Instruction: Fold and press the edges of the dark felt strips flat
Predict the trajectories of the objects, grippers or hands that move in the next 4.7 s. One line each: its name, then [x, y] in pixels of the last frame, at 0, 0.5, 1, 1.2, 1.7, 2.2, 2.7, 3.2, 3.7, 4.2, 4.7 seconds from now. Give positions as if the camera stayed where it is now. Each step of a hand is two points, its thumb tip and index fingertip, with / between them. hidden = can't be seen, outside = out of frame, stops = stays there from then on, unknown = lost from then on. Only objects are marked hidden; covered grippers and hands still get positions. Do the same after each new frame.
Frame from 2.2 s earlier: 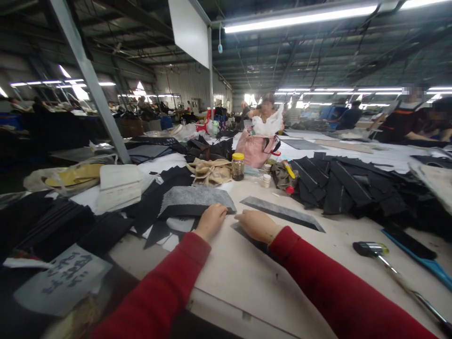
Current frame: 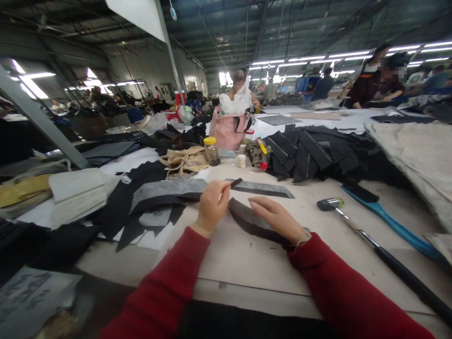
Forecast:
dark felt strip with grey band: [258, 222] [280, 237] stops
plain dark stiff strip: [234, 184] [243, 195] [250, 205] [263, 205] [281, 239] [280, 248] [280, 248] [275, 247] [273, 247] [273, 247] [277, 249]
left hand: [225, 186]/[229, 183] [238, 200]/[242, 197] [239, 210]/[240, 198] [230, 210]/[235, 202] [226, 231]/[232, 217] [228, 237]/[235, 221] [228, 236]/[237, 221] [229, 235]/[236, 219] [230, 235]/[236, 221] [232, 237]/[237, 241] [240, 248]/[251, 246]
right hand: [250, 207]/[244, 202] [260, 194]/[245, 205] [270, 206]/[264, 205] [297, 209]/[293, 210] [330, 249]/[338, 250] [324, 256]/[330, 258] [323, 255]/[328, 256] [328, 255]/[336, 266] [328, 258]/[334, 266] [337, 261]/[331, 252] [315, 261]/[305, 239]

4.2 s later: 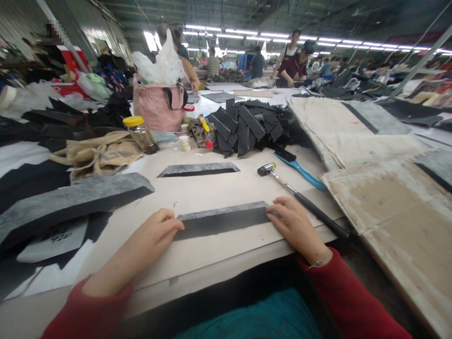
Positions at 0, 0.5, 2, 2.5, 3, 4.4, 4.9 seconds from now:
dark felt strip with grey band: [223, 213] [223, 213] [223, 213] [223, 213] [223, 213] [214, 215] [216, 217]
plain dark stiff strip: [223, 223] [222, 226] [210, 222] stops
left hand: [177, 230]/[185, 231] [186, 238]/[200, 231] [261, 223]/[266, 220] [263, 219]/[264, 212] [264, 218]/[265, 212] [264, 216]/[273, 202] [265, 216]/[271, 213]
right hand: [271, 215]/[268, 210] [255, 223]/[247, 207] [274, 216]/[273, 207] [276, 214]/[268, 208] [281, 210]/[271, 209] [276, 217]/[265, 211] [281, 221]/[269, 216]

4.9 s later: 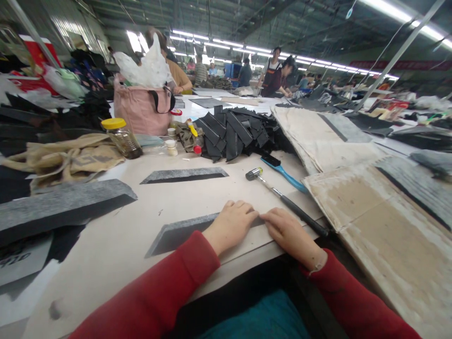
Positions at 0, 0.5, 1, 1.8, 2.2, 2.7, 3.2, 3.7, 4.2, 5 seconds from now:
dark felt strip with grey band: [205, 224] [201, 223] [203, 223] [202, 212] [202, 212] [202, 211] [203, 209] [201, 212] [219, 212] [216, 211]
left hand: [254, 220]/[259, 216] [254, 220]/[250, 214] [252, 221]/[248, 208] [233, 201]/[238, 197] [233, 201]/[239, 196] [234, 203]/[240, 202] [234, 205]/[239, 205] [229, 203]/[231, 203] [220, 206]/[225, 207] [206, 209]/[213, 204]
right hand: [269, 224]/[258, 220] [276, 234]/[266, 228] [252, 209]/[258, 215] [250, 195]/[246, 197] [249, 194]/[249, 197] [249, 201]/[248, 202] [252, 199]/[244, 201] [243, 204]/[235, 201] [242, 207]/[234, 207] [226, 209]/[226, 208]

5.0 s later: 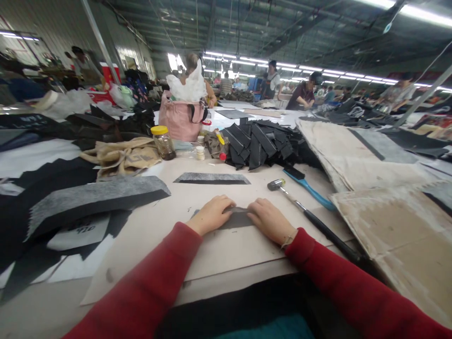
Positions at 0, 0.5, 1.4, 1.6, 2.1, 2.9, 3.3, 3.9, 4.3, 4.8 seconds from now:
dark felt strip with grey band: [238, 216] [235, 218] [229, 219] [226, 218] [228, 220] [232, 258] [231, 254] [234, 259] stops
plain dark stiff strip: [238, 220] [238, 220] [224, 223] [221, 222] [222, 224] [230, 260] [229, 255] [232, 260] stops
left hand: [230, 212]/[236, 209] [231, 214]/[235, 216] [214, 215]/[222, 215] [205, 215]/[214, 208] [204, 216]/[212, 218] [204, 217]/[210, 211] [197, 210]/[204, 209] [197, 214]/[199, 218] [206, 213]/[213, 207] [208, 215]/[215, 211]
right hand: [249, 215]/[248, 214] [244, 217]/[243, 220] [228, 221]/[229, 225] [224, 217]/[225, 217] [221, 220]/[218, 221] [215, 210]/[212, 208] [215, 211]/[208, 211] [216, 214]/[212, 216] [218, 212]/[210, 214] [222, 208]/[216, 211]

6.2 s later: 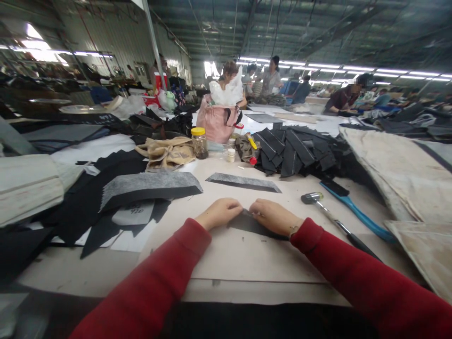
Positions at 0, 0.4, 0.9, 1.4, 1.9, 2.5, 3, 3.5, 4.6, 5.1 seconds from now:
dark felt strip with grey band: [268, 231] [271, 230] [275, 230] [275, 231] [273, 229] [278, 230] stops
plain dark stiff strip: [267, 233] [269, 233] [272, 234] [272, 234] [273, 232] [278, 232] stops
mallet with metal shaft and black grip: [346, 231] [346, 231] [346, 231] [346, 231] [346, 231] [349, 231] [287, 231] [295, 224] [366, 269] [342, 230]
left hand: [241, 209]/[242, 214] [240, 208]/[240, 212] [237, 209]/[242, 210] [238, 211]/[239, 214] [237, 219]/[239, 218] [237, 220]/[239, 212] [236, 220]/[235, 206] [235, 220]/[235, 202] [235, 218]/[235, 204] [234, 218]/[235, 215]
right hand: [255, 214]/[252, 217] [254, 217]/[247, 216] [255, 217]/[246, 214] [254, 217]/[245, 216] [252, 222]/[246, 220] [350, 240]/[344, 227] [291, 239]/[282, 223] [294, 240]/[285, 218] [392, 293]/[371, 259] [338, 232]/[330, 217]

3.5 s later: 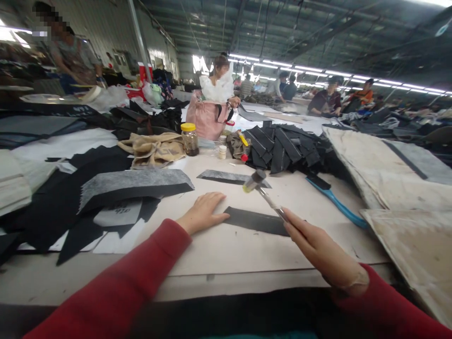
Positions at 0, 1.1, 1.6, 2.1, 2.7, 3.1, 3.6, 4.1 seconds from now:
dark felt strip with grey band: [267, 223] [267, 223] [268, 224] [258, 225] [277, 123] hidden hidden hidden
plain dark stiff strip: [267, 225] [267, 225] [268, 227] [257, 227] [277, 124] hidden hidden hidden
dark felt strip with grey band: [234, 179] [234, 179] [234, 179] [234, 179] [234, 179] [233, 178] [241, 197] [248, 215]
mallet with metal shaft and black grip: [284, 217] [345, 252] [325, 220] [323, 221] [323, 221] [323, 221] [323, 221] [315, 216]
left hand: [228, 216]/[226, 198] [228, 214]/[227, 201] [227, 214]/[227, 211] [220, 197]/[218, 199] [210, 184]/[209, 177] [213, 194]/[218, 192] [192, 181]/[196, 178] [187, 195]/[190, 191]
right hand: [284, 231]/[275, 211] [366, 271]/[349, 244] [321, 222]/[315, 209] [279, 226]/[281, 229] [294, 124]/[296, 116] [239, 185]/[237, 186] [246, 207]/[240, 209] [316, 224]/[308, 211]

